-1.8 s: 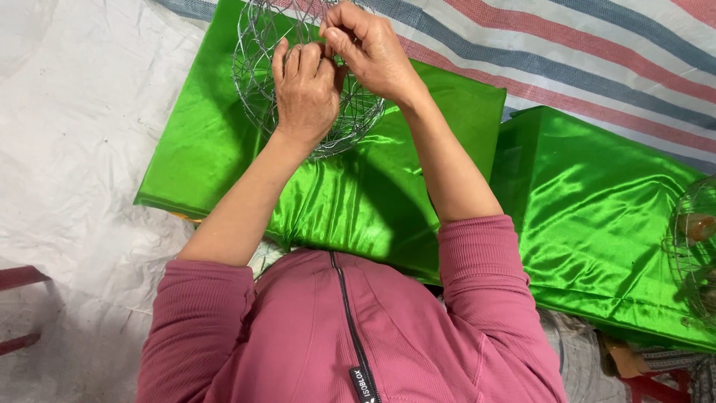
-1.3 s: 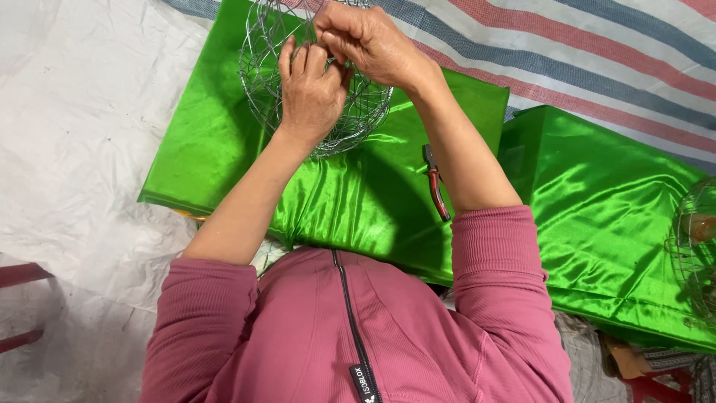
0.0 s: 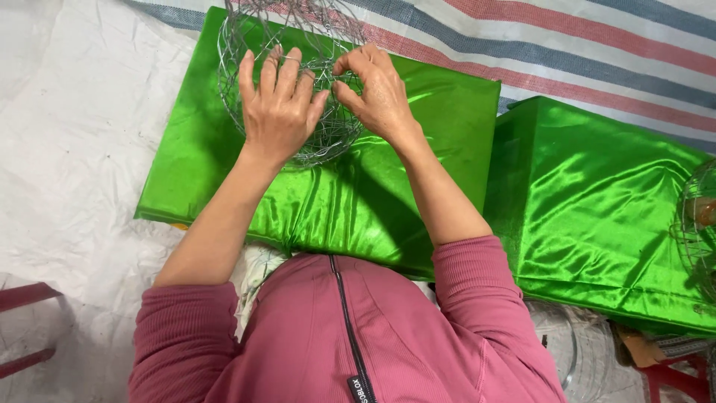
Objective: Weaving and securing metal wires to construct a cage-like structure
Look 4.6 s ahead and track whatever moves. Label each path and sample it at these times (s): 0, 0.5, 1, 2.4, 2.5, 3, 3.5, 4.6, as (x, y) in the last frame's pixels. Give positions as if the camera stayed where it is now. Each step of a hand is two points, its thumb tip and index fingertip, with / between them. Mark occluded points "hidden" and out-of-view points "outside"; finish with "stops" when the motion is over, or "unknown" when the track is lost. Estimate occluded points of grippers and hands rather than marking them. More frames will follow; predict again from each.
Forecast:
silver woven wire cage: (293, 76) (294, 74) (301, 74) (296, 69) (295, 70) (295, 68) (293, 69) (307, 72)
left hand: (329, 86)/(307, 76) (321, 88)/(311, 89) (316, 79)/(317, 68) (296, 76)/(313, 57) (296, 76)/(314, 60) (293, 84)/(302, 58) (303, 77)/(307, 51) (311, 92)/(302, 65)
right hand: (338, 86)/(339, 73) (339, 84)/(338, 79) (342, 78)/(336, 76) (338, 88)/(324, 37) (338, 89)/(324, 37) (341, 88)/(323, 38) (342, 85)/(316, 45) (321, 121)/(330, 73)

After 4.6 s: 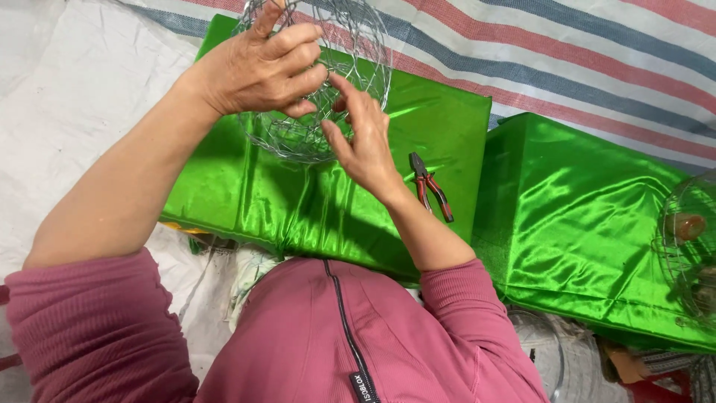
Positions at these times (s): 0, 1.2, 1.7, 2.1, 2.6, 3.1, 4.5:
silver woven wire cage: (313, 74) (182, 93) (193, 106) (254, 85) (335, 98) (351, 113) (338, 130)
left hand: (316, 93)/(309, 68) (124, 93)/(107, 94) (120, 127)/(104, 122) (233, 105)/(215, 101) (323, 115)/(305, 110) (343, 121)/(320, 113) (323, 127)/(327, 120)
right hand: (324, 122)/(335, 76) (393, 87)/(400, 69) (462, 112)/(473, 100) (473, 150)/(489, 145) (460, 158)/(470, 146) (453, 142)/(467, 126) (368, 119)/(363, 103)

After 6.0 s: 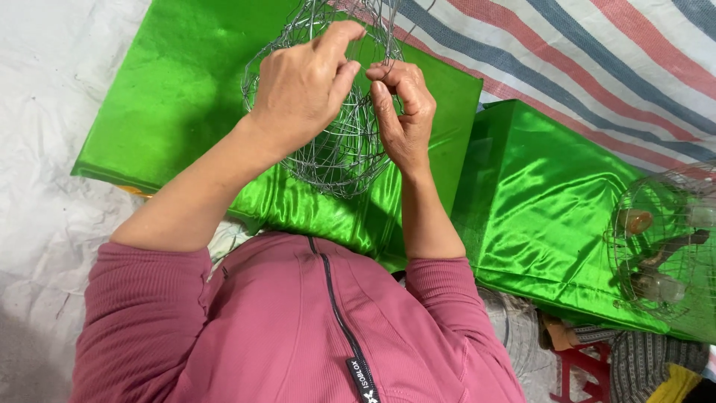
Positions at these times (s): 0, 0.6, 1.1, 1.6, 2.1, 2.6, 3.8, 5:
left hand: (354, 65)/(357, 33) (391, 70)/(392, 56) (364, 68)/(358, 67) (353, 114)/(342, 81) (339, 104)/(338, 78) (345, 107)/(340, 80) (351, 102)/(335, 84) (362, 83)/(343, 24)
right hand: (375, 83)/(371, 77) (373, 92)/(372, 88) (384, 97)/(387, 90) (370, 116)/(369, 92) (355, 124)/(367, 121) (351, 132)/(352, 114) (365, 127)/(368, 108) (358, 128)/(350, 108)

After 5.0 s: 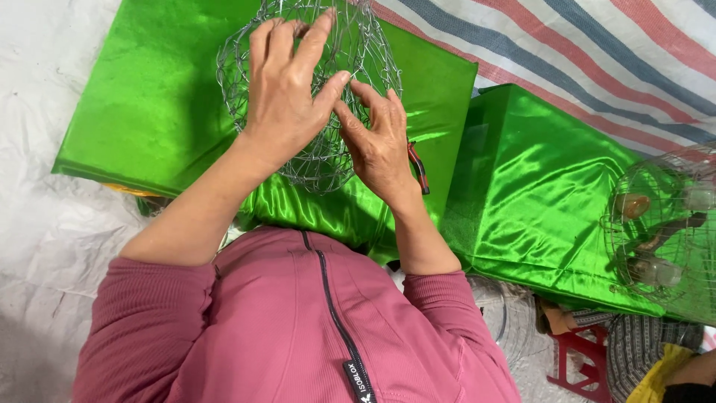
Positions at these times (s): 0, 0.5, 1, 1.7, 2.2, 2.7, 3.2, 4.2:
left hand: (348, 73)/(325, 11) (338, 67)/(325, 66) (334, 68)/(325, 67) (329, 72)/(321, 72) (331, 74)/(326, 70) (342, 81)/(337, 79) (354, 87)/(345, 86) (342, 88)/(333, 86)
right hand: (346, 121)/(336, 100) (363, 106)/(363, 88) (358, 84)/(361, 61) (355, 51)/(357, 40) (376, 46)/(382, 46) (350, 43)/(361, 37) (336, 47)/(337, 23) (343, 116)/(356, 118)

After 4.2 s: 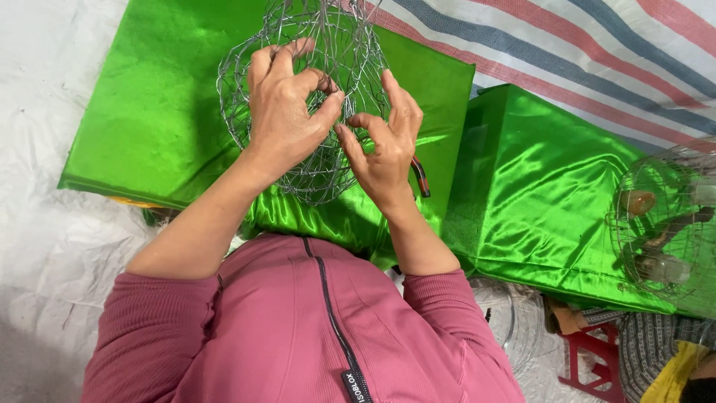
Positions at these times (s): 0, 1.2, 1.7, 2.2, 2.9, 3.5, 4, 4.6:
left hand: (337, 94)/(328, 92) (342, 98)/(342, 90) (336, 99)/(341, 73) (341, 89)/(335, 86) (341, 90)/(325, 88) (338, 91)/(331, 94) (340, 88)/(331, 84) (341, 81)/(336, 74)
right hand: (339, 121)/(352, 123) (354, 91)/(353, 85) (360, 81)/(353, 70) (353, 84)/(350, 80) (359, 103)/(364, 99) (361, 70)/(362, 63) (354, 77)/(354, 78) (355, 80)/(351, 66)

